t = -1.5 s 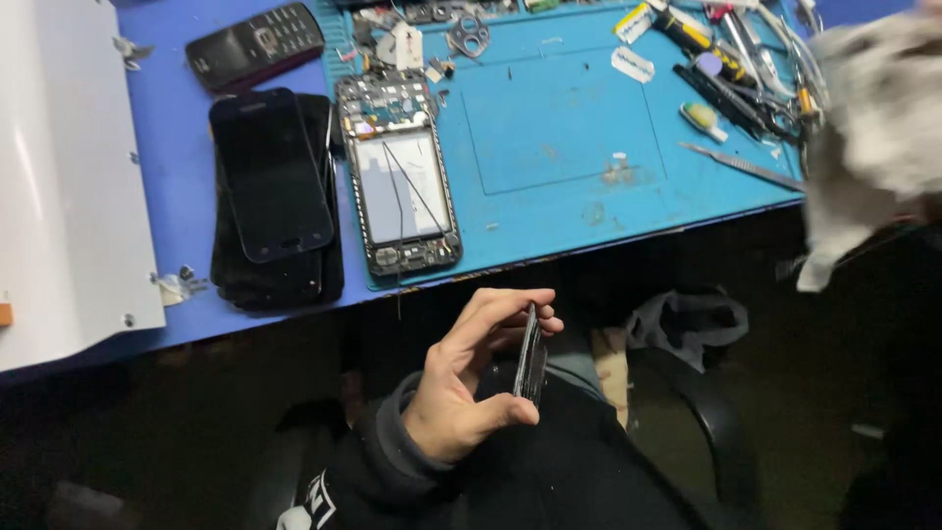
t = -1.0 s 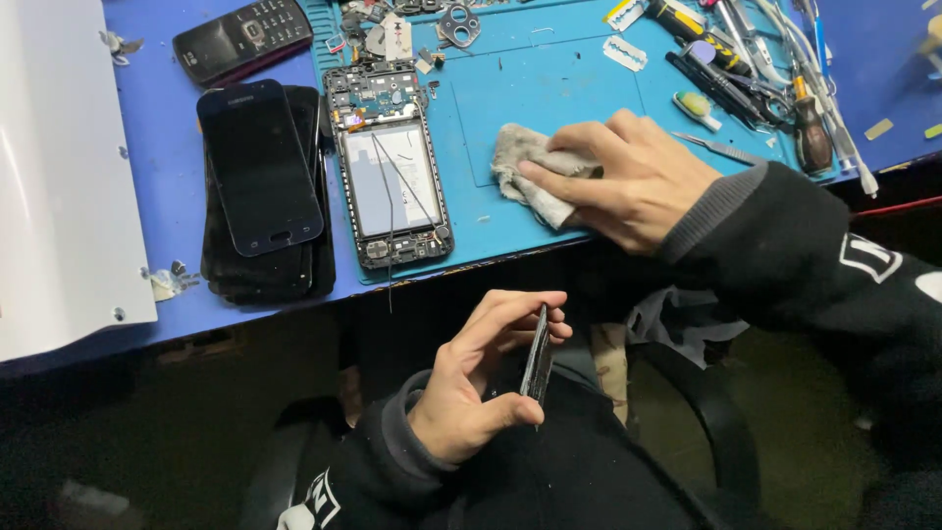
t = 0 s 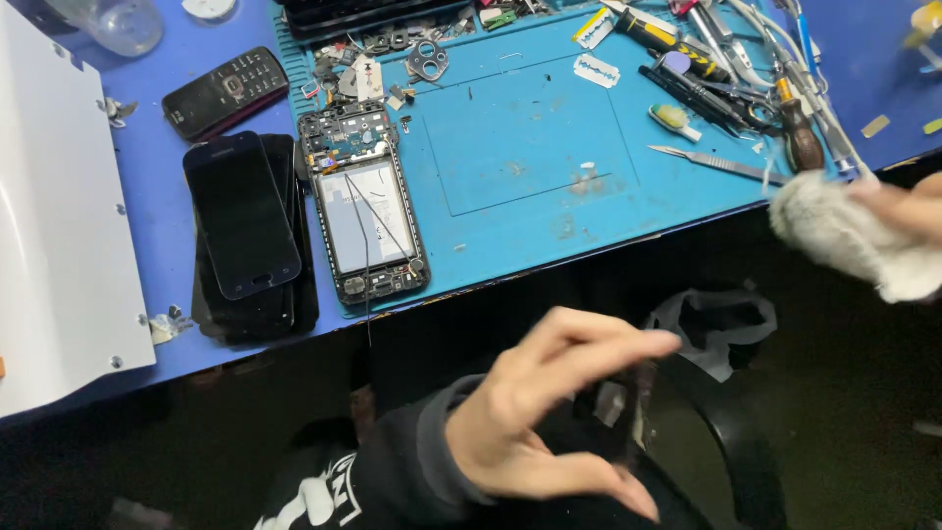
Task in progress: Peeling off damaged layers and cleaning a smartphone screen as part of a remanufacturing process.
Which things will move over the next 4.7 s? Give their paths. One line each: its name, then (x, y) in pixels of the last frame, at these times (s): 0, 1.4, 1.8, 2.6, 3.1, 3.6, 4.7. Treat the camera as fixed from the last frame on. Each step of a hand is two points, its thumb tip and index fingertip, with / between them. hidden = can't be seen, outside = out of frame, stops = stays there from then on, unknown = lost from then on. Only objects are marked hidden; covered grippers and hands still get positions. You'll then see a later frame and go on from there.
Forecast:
grey cleaning rag: (854, 236) (774, 89) stops
damaged black screen panel: (636, 412) (556, 218) (560, 131) (571, 181) (547, 171) (580, 146) (550, 213)
left hand: (632, 494)/(646, 342) (496, 290)/(412, 184) (538, 220)/(510, 167) (538, 191)/(549, 184) (516, 174)/(522, 151) (533, 194)/(496, 135) (575, 228)/(538, 163)
right hand: (773, 239)/(739, 221) (609, 270)/(581, 132) (571, 210)/(612, 68) (619, 102)/(589, 95) (604, 105)/(588, 101) (685, 83)/(658, 79) (613, 170)/(599, 160)

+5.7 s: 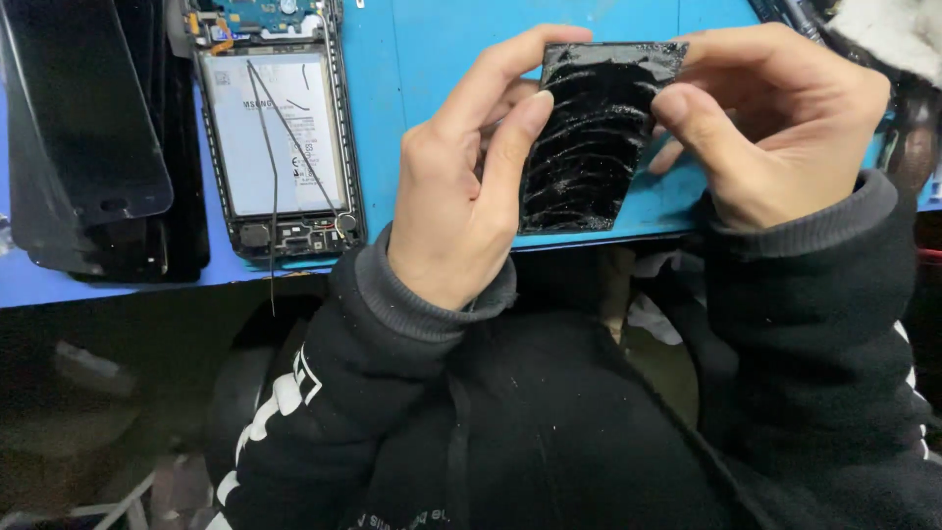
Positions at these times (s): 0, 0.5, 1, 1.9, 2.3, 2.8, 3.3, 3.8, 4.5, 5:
damaged black screen panel: (592, 135) (586, 159) stops
left hand: (541, 101)/(562, 52) (531, 130)/(551, 73) (535, 129)/(555, 65) (538, 134)/(553, 74) (539, 135)/(556, 75) stops
right hand: (671, 84)/(671, 55) (694, 62)/(670, 64) (668, 77)/(661, 76) (682, 66)/(672, 80) (665, 83)/(664, 91) (664, 78)/(657, 87) (678, 81)/(663, 83) (691, 77)/(669, 81) (672, 86)/(664, 86) (670, 94)/(662, 94)

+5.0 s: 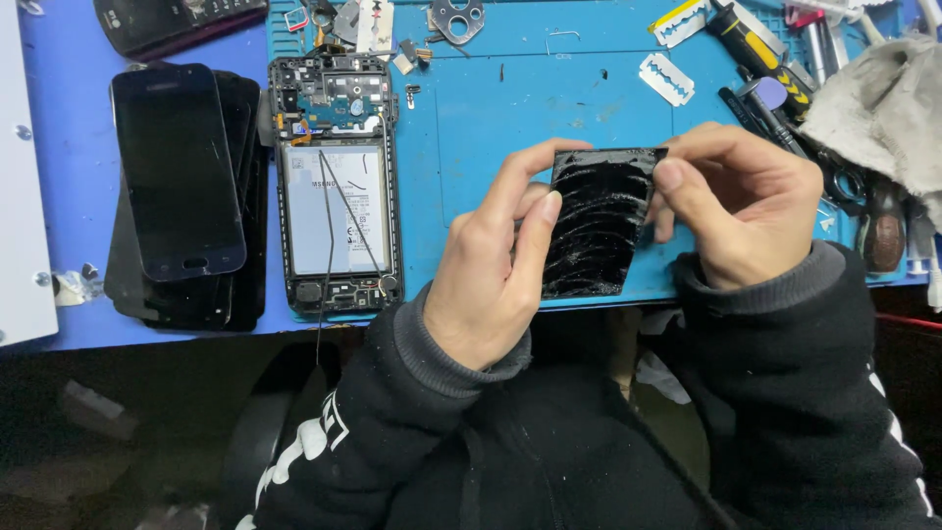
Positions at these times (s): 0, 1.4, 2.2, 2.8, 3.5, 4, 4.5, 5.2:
damaged black screen panel: (596, 221) (598, 221) (602, 211) (608, 234) (605, 231) (607, 238) (609, 241) (614, 226)
left hand: (550, 199)/(568, 151) (556, 200)/(579, 147) (555, 189)/(577, 131) (564, 210)/(586, 157) (564, 211)/(585, 157) (650, 201)/(642, 102) (692, 170)/(647, 168) (663, 158)/(644, 148)
right hand: (662, 168)/(656, 166) (664, 151)/(658, 161) (661, 158)/(666, 148) (663, 177)/(655, 168) (664, 165)/(649, 161) (653, 185)/(648, 166) (656, 190)/(645, 172) (660, 171)/(648, 168)

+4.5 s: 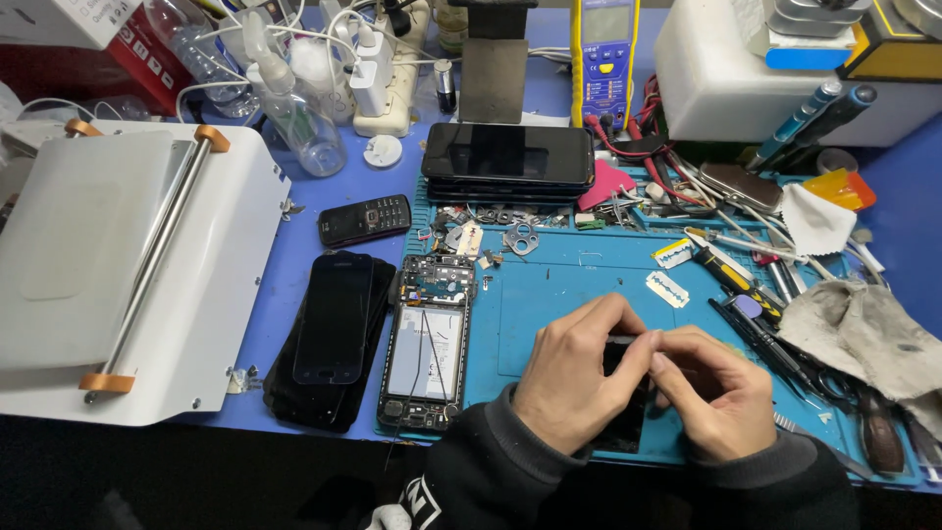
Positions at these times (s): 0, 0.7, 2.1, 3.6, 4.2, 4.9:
left hand: (653, 338)/(630, 337) (641, 333)/(629, 327) (615, 325)/(617, 285) (613, 324)/(615, 282) (641, 335)/(625, 327) (647, 333)/(619, 325)
right hand: (655, 363)/(645, 350) (653, 348)/(645, 346) (652, 341)/(651, 343) (651, 353)/(650, 346) (650, 364)/(641, 347) (646, 366)/(642, 350)

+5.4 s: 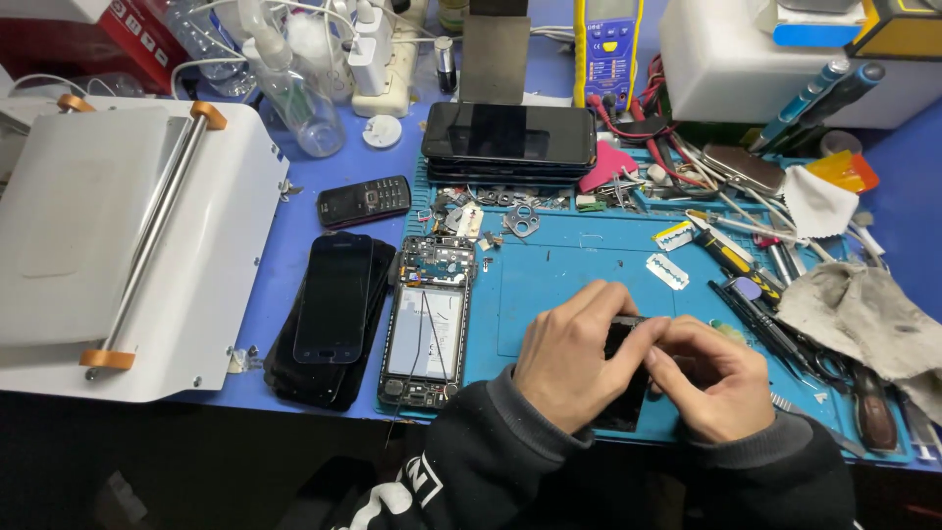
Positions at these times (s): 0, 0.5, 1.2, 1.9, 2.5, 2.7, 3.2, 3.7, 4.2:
right hand: (650, 357)/(646, 343) (651, 357)/(647, 343) (651, 352)/(650, 344) (654, 360)/(655, 352) (652, 355)/(651, 342) (651, 352)/(652, 344) (679, 342)/(661, 342) (666, 350)/(657, 341) (657, 353)/(654, 341)

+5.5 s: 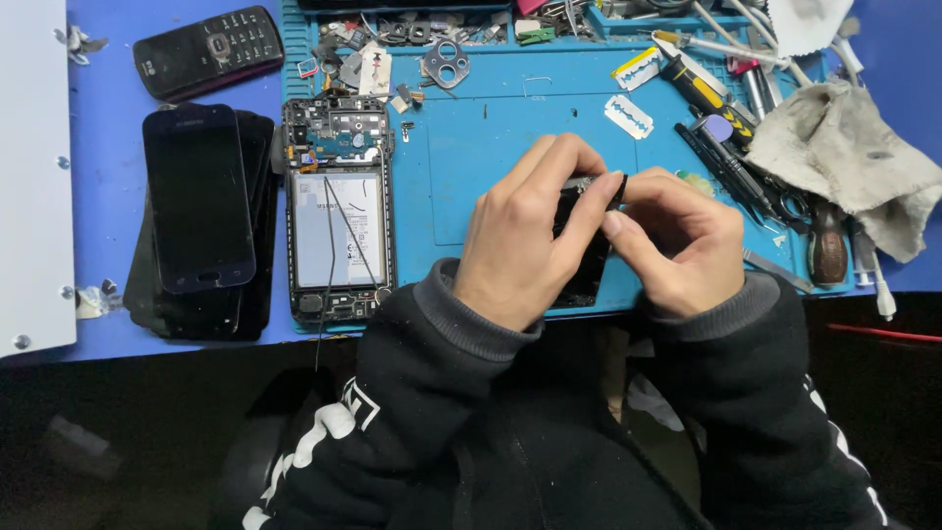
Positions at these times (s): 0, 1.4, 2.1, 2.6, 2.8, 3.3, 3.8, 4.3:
left hand: (606, 182)/(588, 172) (598, 210)/(591, 172) (609, 215)/(602, 174) (613, 218)/(597, 183) (622, 203)/(585, 189) (636, 263)/(599, 182) (599, 222)/(591, 186) (598, 195)/(581, 187)
right hand: (612, 216)/(607, 205) (617, 200)/(613, 206) (623, 210)/(619, 211) (627, 200)/(619, 206) (621, 225)/(609, 205) (611, 202)/(614, 212) (621, 207)/(611, 211) (615, 228)/(611, 208)

